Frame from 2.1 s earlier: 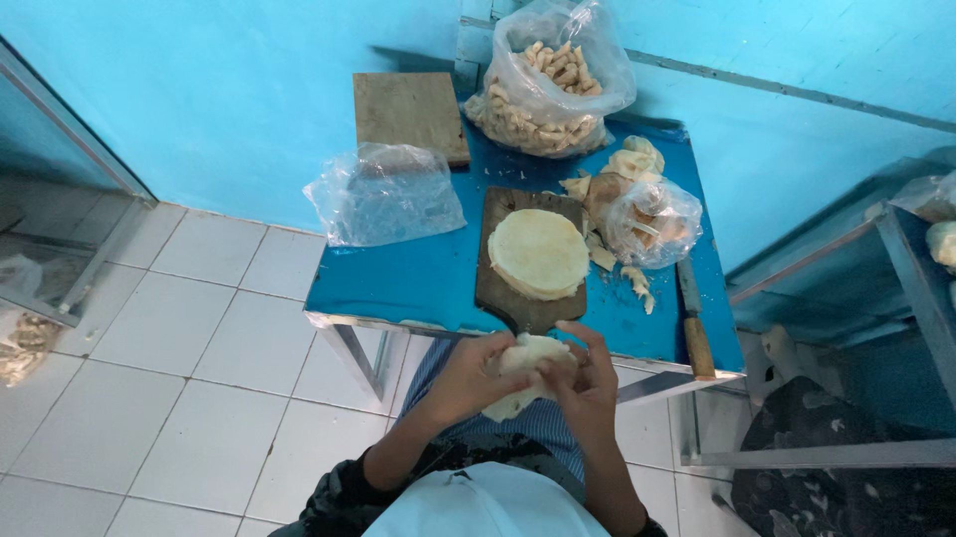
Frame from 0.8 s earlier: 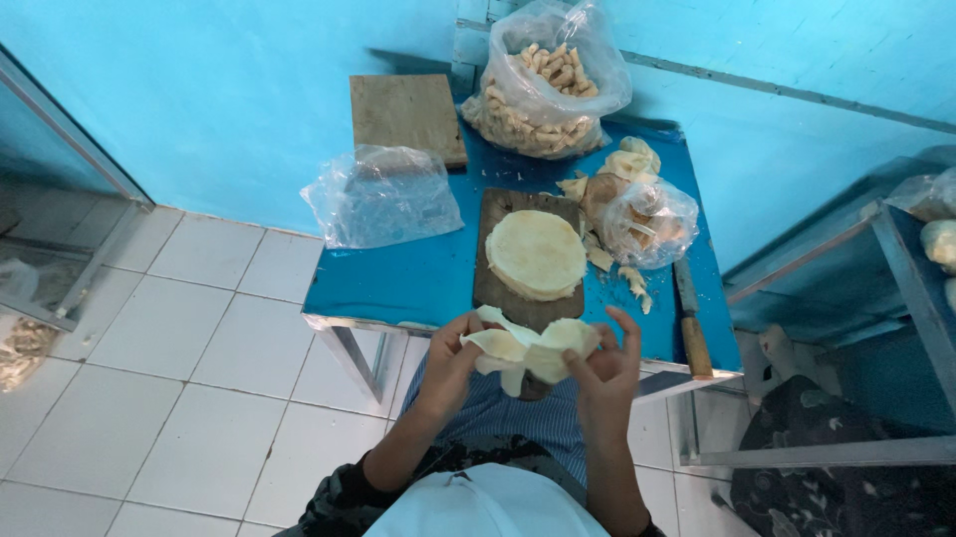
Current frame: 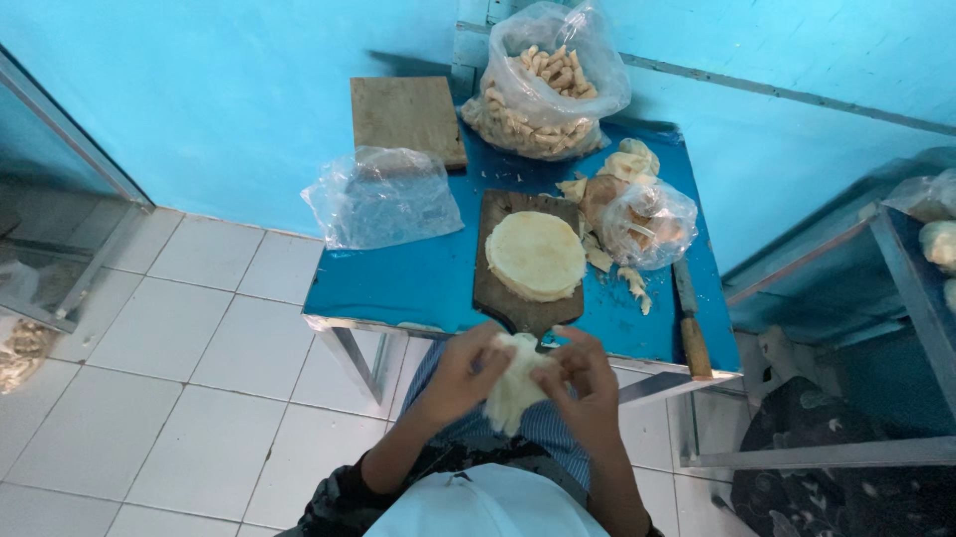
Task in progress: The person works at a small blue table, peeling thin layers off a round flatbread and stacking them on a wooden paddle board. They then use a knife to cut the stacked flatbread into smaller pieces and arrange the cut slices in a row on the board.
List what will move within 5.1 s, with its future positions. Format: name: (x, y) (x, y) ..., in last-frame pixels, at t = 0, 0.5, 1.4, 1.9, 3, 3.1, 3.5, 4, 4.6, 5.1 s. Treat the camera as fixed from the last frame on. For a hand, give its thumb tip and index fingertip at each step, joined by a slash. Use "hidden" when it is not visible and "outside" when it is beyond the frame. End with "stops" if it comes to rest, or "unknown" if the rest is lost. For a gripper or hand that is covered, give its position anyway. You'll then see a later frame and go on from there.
thin flatbread sheet: (517, 379) (525, 377) (530, 382) (564, 372) (552, 272) (549, 295) (541, 307) (542, 301) (492, 299) (515, 292)
thin flatbread sheet: (509, 382) (512, 381) (499, 366) (448, 284) (438, 276) stops
left hand: (513, 352)/(507, 349) (532, 382)/(523, 362) (508, 353)/(508, 340) (467, 270)/(452, 262) (538, 265)/(543, 252) (536, 283)/(543, 270) (538, 306)/(545, 294) (543, 301)/(537, 289) (514, 273)/(508, 268) (536, 273)/(537, 269)
right hand: (536, 375)/(558, 332) (535, 372)/(563, 326) (543, 373)/(558, 330) (587, 361)/(602, 312) (575, 285)/(583, 251) (579, 287)/(581, 247) (567, 293)/(568, 251) (594, 283)/(613, 248) (618, 281)/(632, 243) (585, 253)/(576, 212)

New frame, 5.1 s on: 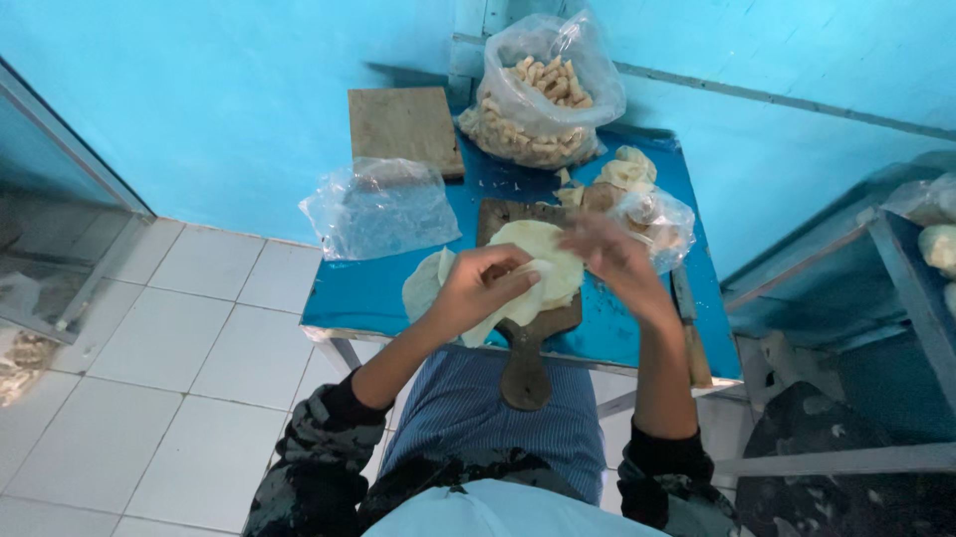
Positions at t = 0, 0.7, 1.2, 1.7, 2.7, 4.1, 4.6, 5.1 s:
thin flatbread sheet: (514, 300) (551, 289) (552, 314) (553, 309) (534, 261) stops
thin flatbread sheet: (426, 286) (426, 286) (426, 286) (426, 286) (426, 286) (441, 295) (493, 308) (559, 209)
left hand: (534, 281)/(535, 277) (527, 274)/(528, 266) (534, 310)/(535, 281) (529, 297)/(527, 282) (521, 230)/(521, 210) (441, 270)/(431, 249) (491, 299)/(487, 274) (532, 201)/(536, 175)
right hand: (583, 260)/(574, 219) (574, 292)/(583, 231) (558, 299)/(568, 248) (574, 294)/(588, 251) (558, 237)/(568, 198) (569, 296)/(571, 284) (506, 309)/(503, 233) (595, 213)/(608, 181)

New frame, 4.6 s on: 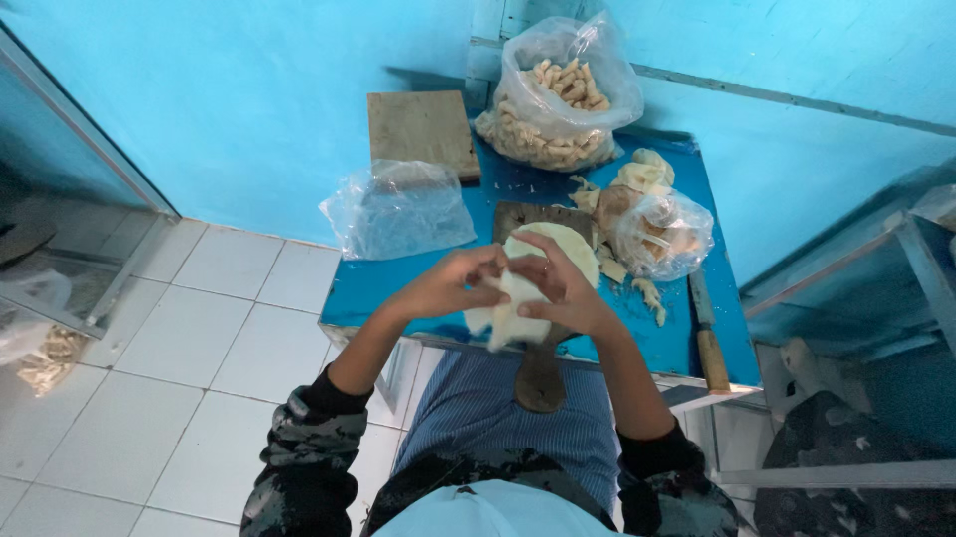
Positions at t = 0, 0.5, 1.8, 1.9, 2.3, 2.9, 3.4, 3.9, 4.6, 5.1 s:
wooden-handled knife: (704, 327) (704, 327) (704, 327) (704, 327) (704, 327) (704, 327) (704, 327) (757, 361) (573, 292) (567, 292)
thin flatbread sheet: (508, 309) (574, 212) (553, 272) (553, 274) (549, 280) hidden hidden hidden hidden hidden
left hand: (505, 301)/(502, 276) (547, 204)/(552, 178) (553, 282)/(561, 251) (554, 288)/(563, 248) (554, 307)/(567, 261) (549, 324)/(564, 277) (562, 344)/(585, 301) (549, 335)/(559, 283) (554, 341)/(547, 279) (555, 344)/(544, 279)
right hand: (520, 311)/(518, 236) (610, 216)/(624, 184) (585, 264)/(598, 236) (585, 262)/(598, 235) (580, 268)/(592, 235) (581, 273)/(590, 243) (690, 350)/(733, 335) (737, 405)/(755, 390) (580, 357)/(587, 307) (571, 357)/(578, 307)

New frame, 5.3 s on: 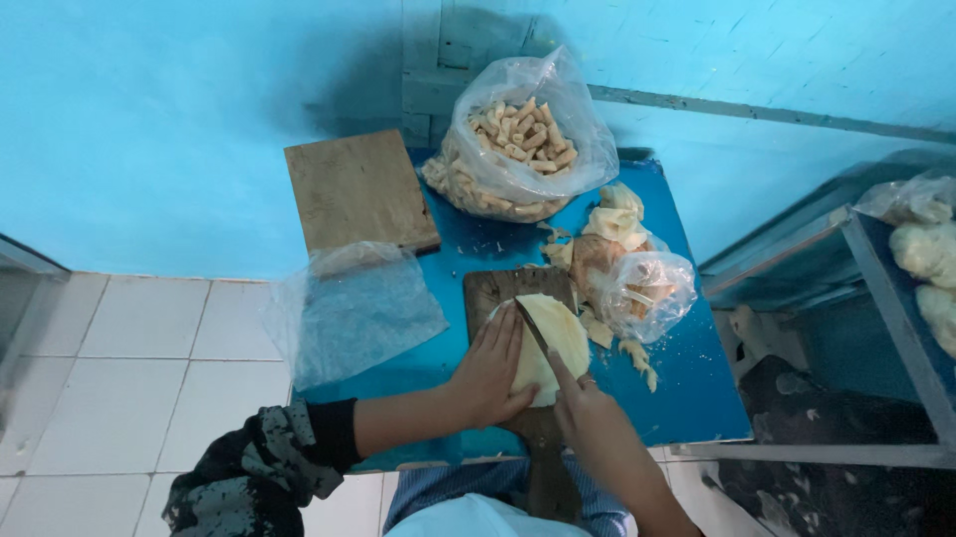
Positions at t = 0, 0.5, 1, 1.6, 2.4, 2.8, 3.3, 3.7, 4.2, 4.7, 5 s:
wooden-handled knife: (554, 364) (553, 358) (553, 364) (547, 359) (547, 360) (546, 358) (547, 354) (558, 370) (568, 386) (563, 385) (561, 380)
left hand: (537, 386)/(516, 317) (534, 387)/(512, 316) (530, 387)/(509, 315) (527, 381)/(507, 313) (521, 374)/(503, 305) (519, 371)/(501, 303) (520, 361)/(501, 297) (519, 361)/(500, 297) (518, 359)/(497, 295) (514, 363)/(495, 298) (508, 339)/(494, 290)
right hand: (556, 402)/(555, 346) (555, 390)/(548, 335) (556, 398)/(551, 344) (548, 392)/(544, 342) (548, 396)/(544, 346) (548, 399)/(545, 350) (553, 397)/(548, 345) (559, 400)/(552, 349) (572, 414)/(560, 361) (567, 417)/(557, 366) (565, 412)/(556, 360)

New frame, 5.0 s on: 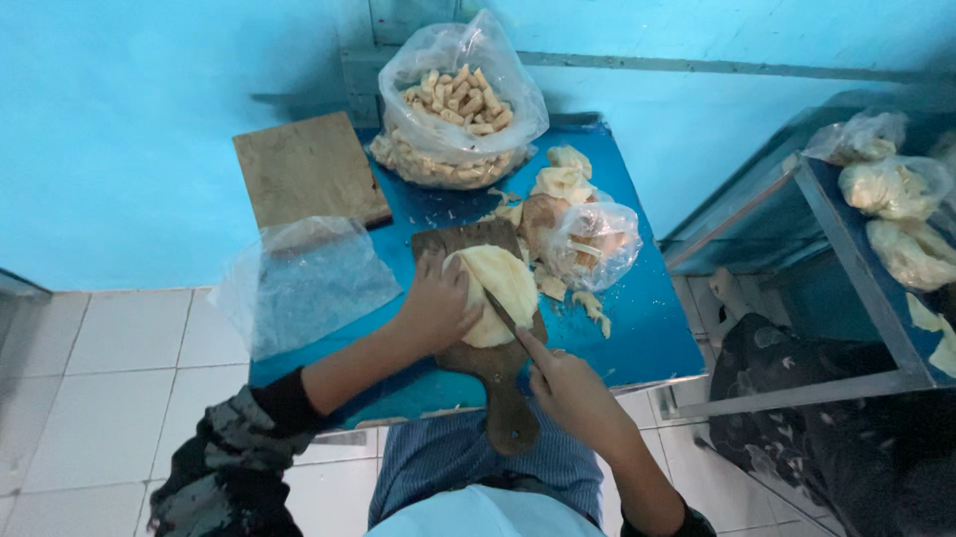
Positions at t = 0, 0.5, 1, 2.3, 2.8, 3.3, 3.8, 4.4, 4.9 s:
wooden-handled knife: (526, 342) (532, 350) (529, 354) (573, 410) (666, 326) (651, 320) (644, 312) stops
stack of flatbread layers: (490, 295) (490, 295) (490, 295) (490, 295) (490, 295) (490, 295) (485, 294) (486, 299) (439, 308)
half-round flatbread stack: hidden hidden hidden hidden hidden hidden (514, 293) (518, 298) (580, 292)
left hand: (481, 314)/(463, 267) (495, 329)/(500, 261) (489, 327)/(497, 258) (489, 325)/(495, 256) (476, 291)/(460, 239) (469, 298)/(442, 265) (470, 284)/(455, 252) (483, 299)/(482, 273) (452, 299)/(450, 272)
right hand: (536, 375)/(524, 326) (545, 381)/(532, 328) (533, 390)/(527, 336) (601, 448)/(585, 396) (650, 347)/(670, 307) (630, 347)/(662, 302) (493, 292)/(450, 219) (513, 294)/(474, 222) (597, 282)/(570, 204)

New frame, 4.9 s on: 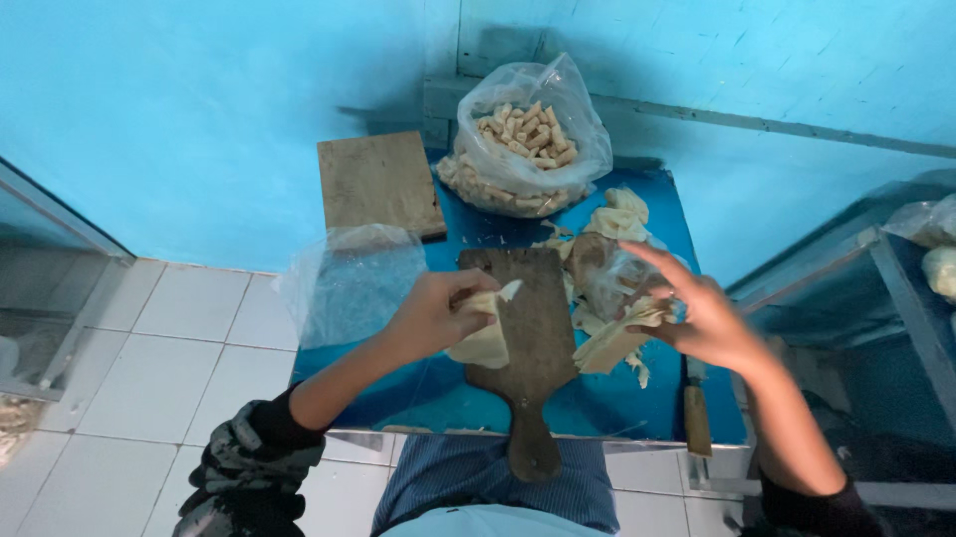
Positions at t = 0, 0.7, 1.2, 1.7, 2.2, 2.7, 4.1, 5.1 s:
wooden-handled knife: (695, 385) (695, 385) (695, 385) (695, 385) (695, 385) (695, 385) (695, 385) (715, 392)
stack of flatbread layers: (481, 327) (513, 308) (520, 308) (520, 308) (517, 308) (515, 307) (517, 310) (524, 311)
half-round flatbread stack: (620, 336) (593, 304) (527, 300) (525, 301) (522, 303) (520, 301) (524, 307) (529, 306)
left hand: (490, 322)/(492, 295) (478, 296)/(468, 286) (475, 291)/(474, 287) (453, 282)/(454, 281) (482, 283)/(481, 263) (487, 297)/(481, 278) (499, 331)/(502, 306) (498, 346)/(505, 294)
right hand: (640, 328)/(622, 246) (599, 295)/(612, 213) (551, 289)/(564, 236) (551, 295)/(562, 242) (549, 294)/(555, 243) (541, 299)/(550, 243) (551, 325)/(544, 288) (715, 415)/(760, 383)

